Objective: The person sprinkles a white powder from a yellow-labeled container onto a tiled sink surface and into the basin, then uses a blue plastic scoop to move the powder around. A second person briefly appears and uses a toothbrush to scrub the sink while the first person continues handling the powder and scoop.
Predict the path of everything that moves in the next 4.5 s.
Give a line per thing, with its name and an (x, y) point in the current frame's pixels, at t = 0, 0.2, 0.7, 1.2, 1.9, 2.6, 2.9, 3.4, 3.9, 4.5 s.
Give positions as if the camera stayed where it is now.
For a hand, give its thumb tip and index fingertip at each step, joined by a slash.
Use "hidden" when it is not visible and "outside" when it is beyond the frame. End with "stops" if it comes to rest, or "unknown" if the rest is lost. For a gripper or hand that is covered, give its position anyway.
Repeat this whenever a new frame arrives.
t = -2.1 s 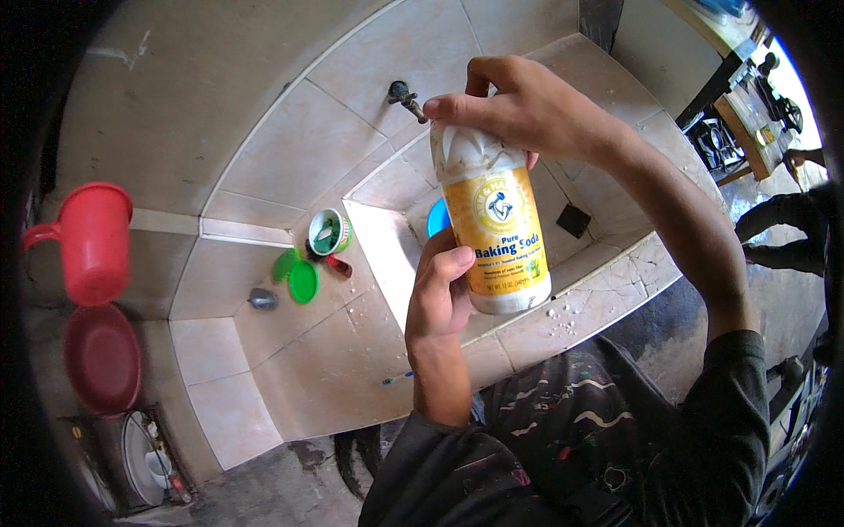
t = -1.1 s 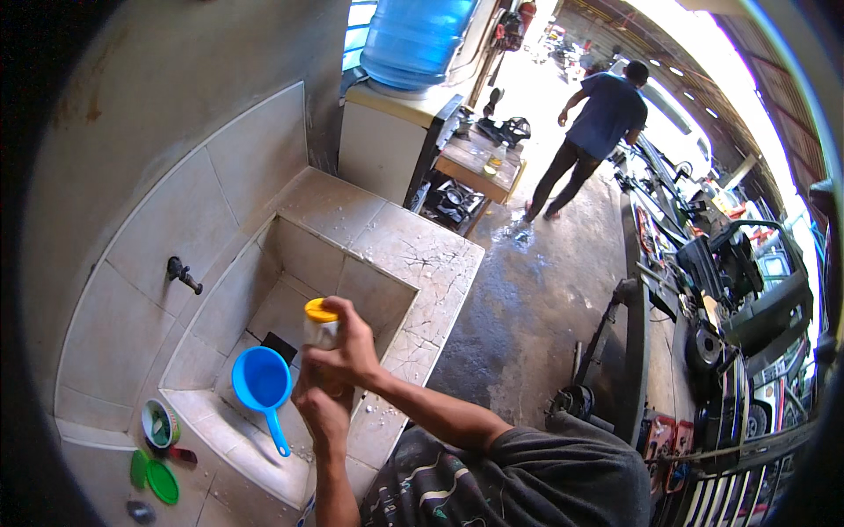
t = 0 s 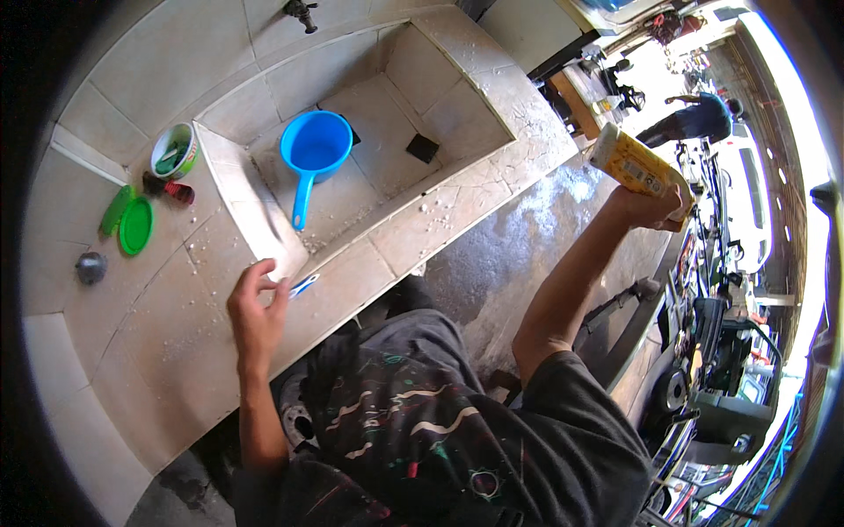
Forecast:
yellow-labeled baking soda bottle: (641, 171) (641, 153) (631, 141) (625, 121) (627, 137) (633, 103) (607, 110) (617, 110) (608, 100) (604, 93)
left hand: (282, 279)/(272, 262) (294, 261)/(283, 247) (393, 202)/(380, 183) (407, 218)/(392, 202) (425, 207)/(411, 193) (419, 217)/(409, 202) (446, 206)/(436, 196) (452, 194)/(442, 184) (457, 211)/(446, 206) (463, 225)/(455, 220)
right hand: (656, 168)/(655, 154) (666, 158)/(673, 168) (645, 146)/(656, 158) (640, 129)/(660, 150) (639, 140)/(651, 154) (647, 108)/(666, 122) (623, 114)/(634, 124) (646, 118)/(651, 123) (625, 99)/(635, 105) (625, 98)/(636, 101)

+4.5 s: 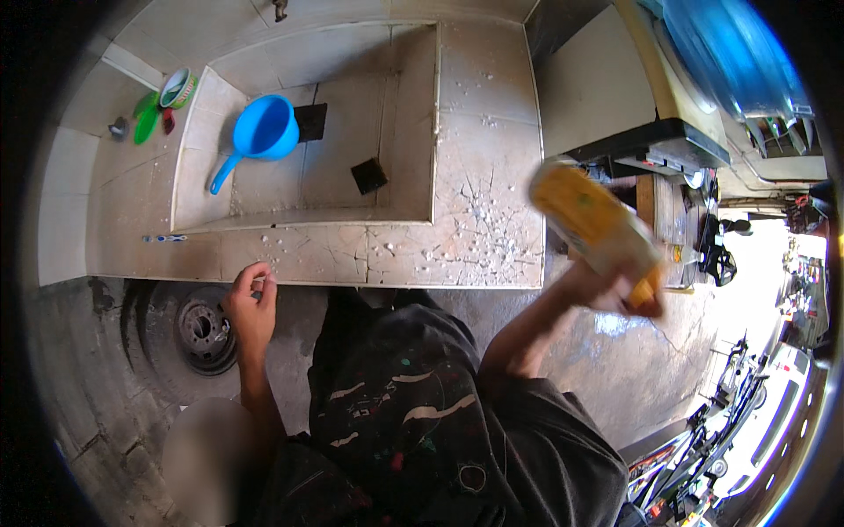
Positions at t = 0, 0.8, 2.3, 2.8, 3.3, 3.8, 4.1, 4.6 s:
yellow-labeled baking soda bottle: (596, 227) (568, 199) (669, 161) (664, 103) (590, 18) (569, 95) (609, 136) (524, 60)
left hand: (269, 277)/(264, 268) (268, 248)/(264, 237) (286, 221)/(282, 211) (301, 238)/(295, 229) (308, 238)/(302, 229) (325, 223)/(320, 214) (306, 226)/(303, 216) (283, 257)/(281, 246)
right hand: (625, 258)/(654, 275) (631, 263)/(653, 260) (679, 167)/(713, 211) (673, 132)/(721, 159) (595, 32)/(650, 42) (583, 107)/(639, 106) (634, 156)/(668, 163) (550, 99)/(619, 111)

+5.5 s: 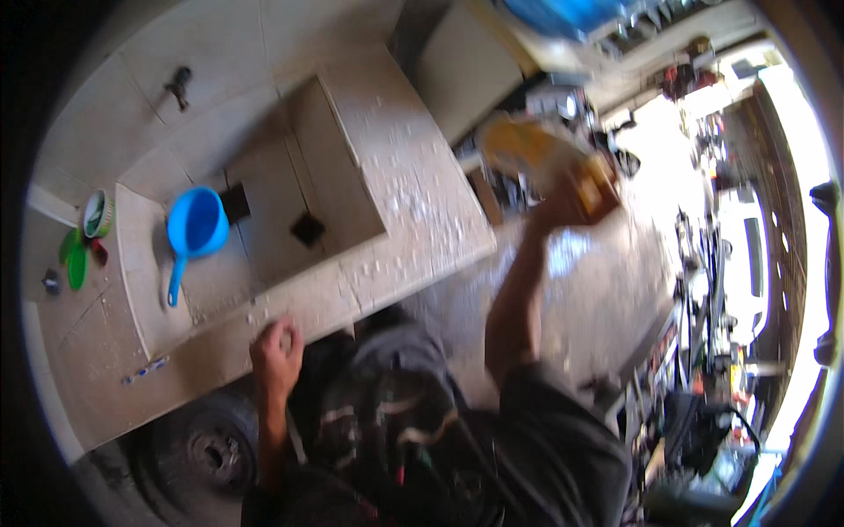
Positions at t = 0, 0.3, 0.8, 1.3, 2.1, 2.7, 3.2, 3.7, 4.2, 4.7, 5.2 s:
yellow-labeled baking soda bottle: (545, 158) (572, 220) (575, 216) (473, 216) (157, 333) (94, 355) (53, 379) (50, 299) (39, 299) hidden hidden
left hand: (294, 332)/(291, 322) (321, 340)/(315, 327) (357, 392)/(350, 383) (325, 436)/(315, 429) (216, 469)/(208, 463) (191, 472)/(187, 467) (201, 492)/(199, 489) (203, 493)/(198, 490) (195, 471)/(190, 470) (172, 470)/(169, 468) (143, 474)/(139, 471)
right hand: (574, 167)/(604, 188) (598, 231)/(627, 241) (592, 224)/(618, 233) (516, 201)/(542, 203) (160, 303)/(165, 286) (90, 372)/(94, 348) unknown

